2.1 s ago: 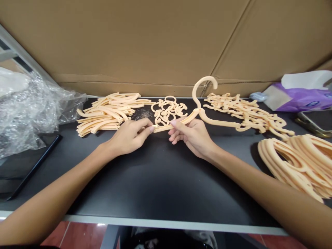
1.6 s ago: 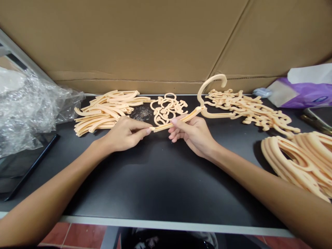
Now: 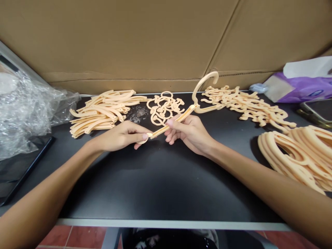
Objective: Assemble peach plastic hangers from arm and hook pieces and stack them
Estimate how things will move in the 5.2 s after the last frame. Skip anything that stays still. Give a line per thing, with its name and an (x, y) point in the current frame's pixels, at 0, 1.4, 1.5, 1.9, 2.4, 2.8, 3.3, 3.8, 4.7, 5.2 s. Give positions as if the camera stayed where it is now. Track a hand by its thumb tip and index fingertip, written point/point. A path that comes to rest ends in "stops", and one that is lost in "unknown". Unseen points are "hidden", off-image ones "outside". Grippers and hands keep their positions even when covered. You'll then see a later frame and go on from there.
peach folding plastic hanger: (195, 107) (194, 107) (193, 107) (191, 105) (193, 104) (196, 102) (190, 96) (189, 99) (156, 119) (140, 106)
left hand: (151, 138)/(143, 149) (149, 139)/(142, 149) (149, 139)/(142, 148) (150, 139)/(144, 148) (151, 138)/(147, 143) (150, 132)/(144, 136) (146, 128)/(143, 128) (146, 132)/(146, 135) (156, 126)/(161, 117) (140, 112)/(147, 113)
right hand: (165, 121)/(167, 126) (165, 122)/(168, 128) (164, 121)/(168, 127) (164, 121)/(168, 130) (166, 119)/(168, 127) (171, 112)/(169, 121) (203, 88)/(192, 101) (197, 91)/(190, 103) (171, 117)/(162, 132) (192, 99)/(190, 105)

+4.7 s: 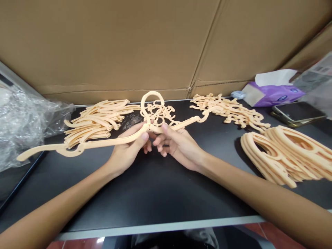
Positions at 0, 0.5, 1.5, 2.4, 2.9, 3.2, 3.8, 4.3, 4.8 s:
peach folding plastic hanger: (148, 127) (134, 115) (145, 115) (150, 115) (151, 113) (153, 110) (151, 107) (152, 111) (155, 144)
left hand: (149, 133)/(154, 124) (135, 121)/(141, 121) (137, 122)/(142, 118) (129, 119)/(115, 103) (129, 119)/(120, 107) (129, 120)/(127, 114) (124, 120)/(120, 114) (123, 113)/(118, 112) (136, 119)/(137, 121)
right hand: (161, 125)/(155, 138) (180, 108)/(179, 113) (165, 123)/(168, 131) (170, 120)/(171, 127) (170, 119)/(172, 127) (171, 118)/(174, 127) (175, 121)/(179, 118) (181, 107)/(182, 109) (168, 120)/(173, 127)

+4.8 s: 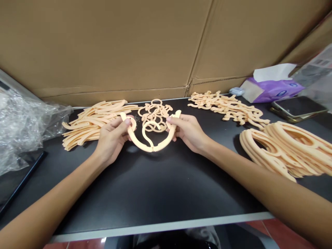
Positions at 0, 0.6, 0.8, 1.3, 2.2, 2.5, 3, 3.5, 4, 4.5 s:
peach folding plastic hanger: (153, 144) (154, 151) (155, 154) (158, 159) (154, 161) (153, 162) (147, 167) (146, 168) (173, 184) (244, 171)
left hand: (132, 119)/(134, 121) (144, 132)/(145, 130) (148, 135)/(150, 133) (153, 140)/(155, 140) (150, 143)/(145, 146) (151, 145)/(145, 145) (154, 147)/(154, 150) (148, 142)/(152, 141) stops
right hand: (164, 119)/(170, 126) (155, 134)/(164, 138) (155, 137)/(165, 141) (157, 133)/(166, 146) (157, 136)/(169, 150) (155, 141)/(169, 149) (154, 149)/(150, 143) (159, 182)/(145, 149) (192, 209)/(187, 180) (262, 189)/(277, 181)

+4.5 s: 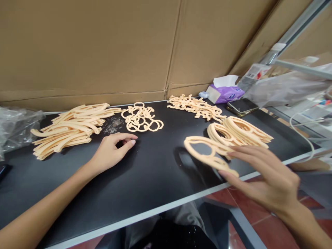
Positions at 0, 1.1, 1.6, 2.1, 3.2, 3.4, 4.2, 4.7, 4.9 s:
peach folding plastic hanger: (210, 154) (229, 137) (225, 134) stops
peach plastic hook piece: hidden hidden (132, 128) (133, 130) (143, 146) (141, 145) (148, 141) (148, 137) (145, 139)
peach plastic hook piece: (156, 125) (156, 125) (152, 127) (148, 133) (151, 131) (150, 131) (152, 125) stops
left hand: (135, 141)/(136, 139) (136, 142)/(137, 140) (134, 143)/(137, 141) (137, 146)/(142, 136) (137, 148)/(137, 150) (135, 147)/(136, 148) (135, 142)/(136, 140) (138, 149)/(138, 152) (137, 149)/(137, 151)
right hand: (222, 165)/(228, 156) (229, 144)/(239, 141) (157, 127)/(156, 127) (153, 136)/(150, 139) (158, 132)/(154, 133) (157, 132)/(154, 134) (149, 138)/(148, 140) (142, 149)/(138, 150) (141, 148)/(137, 149)

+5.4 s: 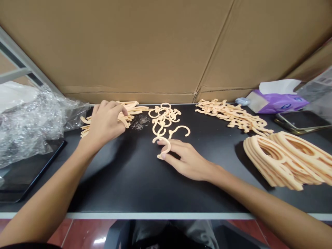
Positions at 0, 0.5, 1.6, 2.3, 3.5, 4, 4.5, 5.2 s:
peach plastic hook piece: (165, 145) (170, 142) (195, 118) (185, 126) (184, 130) (183, 132) (184, 131) (182, 137)
peach plastic hanger arm piece: hidden (116, 121) (159, 131) (159, 147) (157, 145) (152, 145) stops
left hand: (118, 122)/(125, 117) (117, 120)/(123, 120) (154, 134)/(140, 130) (161, 148)/(161, 145) (155, 148)/(162, 149) (166, 152)/(161, 153) (163, 151)/(167, 152) (165, 152)/(167, 153)
right hand: (162, 157)/(161, 161) (168, 150)/(166, 155) (186, 124)/(184, 128) (176, 134)/(175, 137) (178, 140)/(177, 144) (176, 142)/(178, 150) (176, 138)/(172, 142) (176, 147)/(173, 150)

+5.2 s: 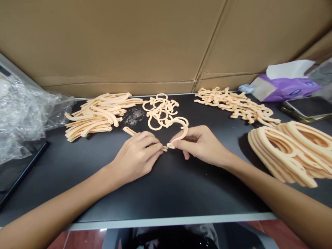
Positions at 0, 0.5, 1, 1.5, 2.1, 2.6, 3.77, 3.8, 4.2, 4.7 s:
peach plastic hook piece: (181, 133) (185, 138) (184, 135) (183, 138) (181, 139) (179, 140) (182, 134) stops
left hand: (162, 151)/(163, 151) (162, 150)/(161, 152) (160, 147)/(162, 151) (163, 151)/(164, 154) (163, 152)/(165, 154) (164, 153)/(164, 159) (162, 149)/(164, 148) (163, 149)/(164, 147) (163, 148)/(164, 145) (125, 118)/(127, 116)
right hand: (173, 144)/(170, 148) (169, 150)/(173, 150) (172, 147)/(174, 149) (170, 151)/(175, 153) (170, 153)/(176, 155) (170, 152)/(175, 155) (168, 146)/(174, 148) (168, 145)/(174, 148) (165, 147)/(173, 150) (169, 142)/(173, 147)

